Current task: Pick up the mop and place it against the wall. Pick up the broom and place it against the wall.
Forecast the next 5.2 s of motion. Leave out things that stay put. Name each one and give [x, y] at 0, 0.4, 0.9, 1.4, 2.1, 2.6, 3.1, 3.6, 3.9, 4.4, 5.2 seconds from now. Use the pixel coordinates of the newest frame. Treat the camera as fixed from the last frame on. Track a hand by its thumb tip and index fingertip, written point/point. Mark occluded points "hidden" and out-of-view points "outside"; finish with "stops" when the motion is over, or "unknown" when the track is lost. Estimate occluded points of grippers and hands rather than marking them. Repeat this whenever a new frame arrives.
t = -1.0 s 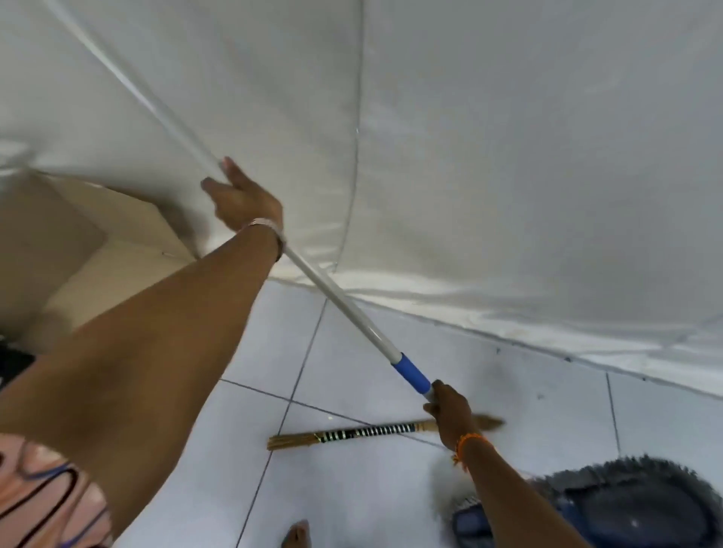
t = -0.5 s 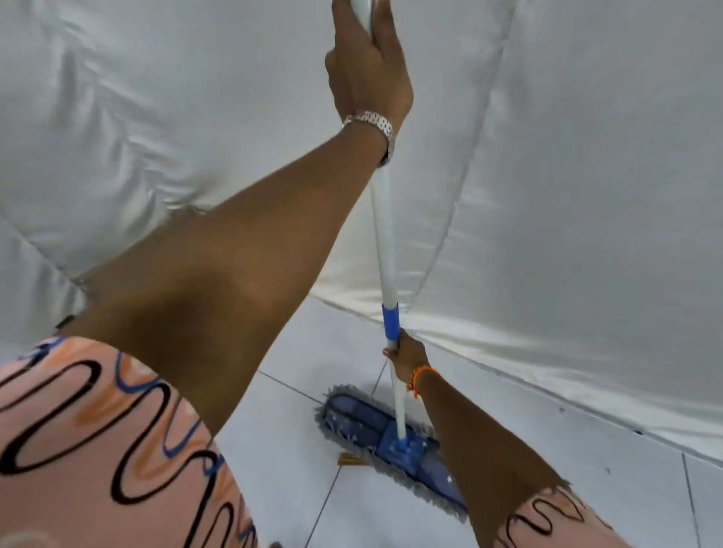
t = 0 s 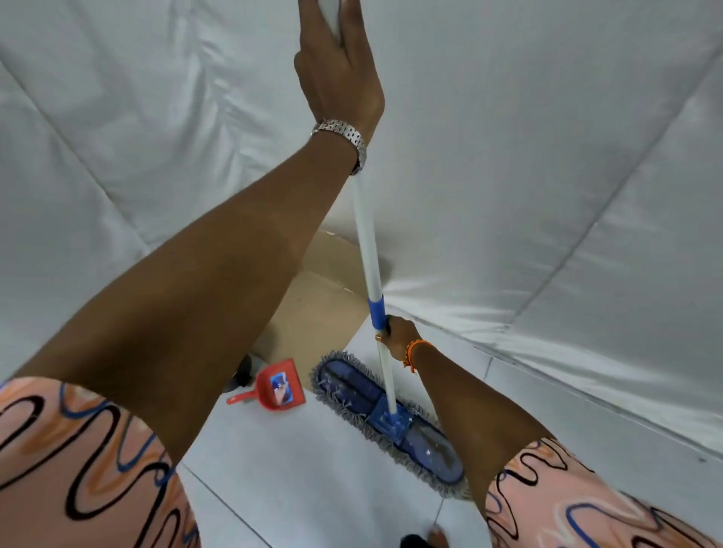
blue flat mop with white pole: [377, 313] [313, 263] [289, 216] [313, 213] [315, 195] stops
straw broom with striped handle: [517, 482] [517, 482] [517, 482] [517, 482] [517, 482] [517, 482] [517, 482] [517, 482] [517, 482] [573, 504] [594, 391]
left hand: [340, 15]/[350, 33] [236, 50]/[238, 65] [224, 73]/[221, 79] [282, 106]/[276, 96] [292, 145]/[294, 135] [328, 248]/[337, 243] [452, 409]/[453, 397] [544, 461]/[533, 446] [533, 490]/[523, 463] [492, 509]/[490, 498] [482, 310]/[495, 312]
right hand: [379, 336]/[382, 328] [306, 263]/[309, 255] [267, 203]/[277, 199] [295, 182]/[305, 182] [319, 202]/[328, 199] [396, 365]/[409, 364] outside outside [607, 546]/[611, 534] [590, 521]/[582, 509] [591, 448]/[592, 435]

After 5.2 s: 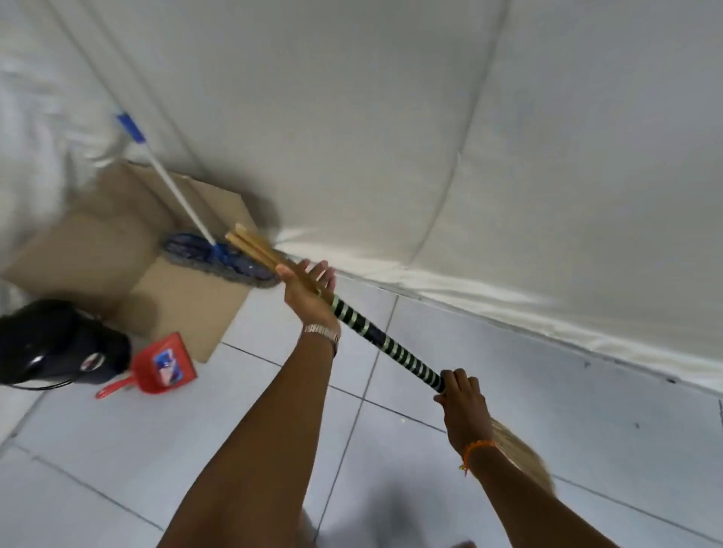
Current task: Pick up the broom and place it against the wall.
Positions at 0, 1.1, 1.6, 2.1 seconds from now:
straw broom with striped handle: [404, 358] outside hidden hidden
left hand: [283, 266]/[312, 264] outside unknown
right hand: [440, 403]/[442, 388] [85, 264]/[102, 243] unknown

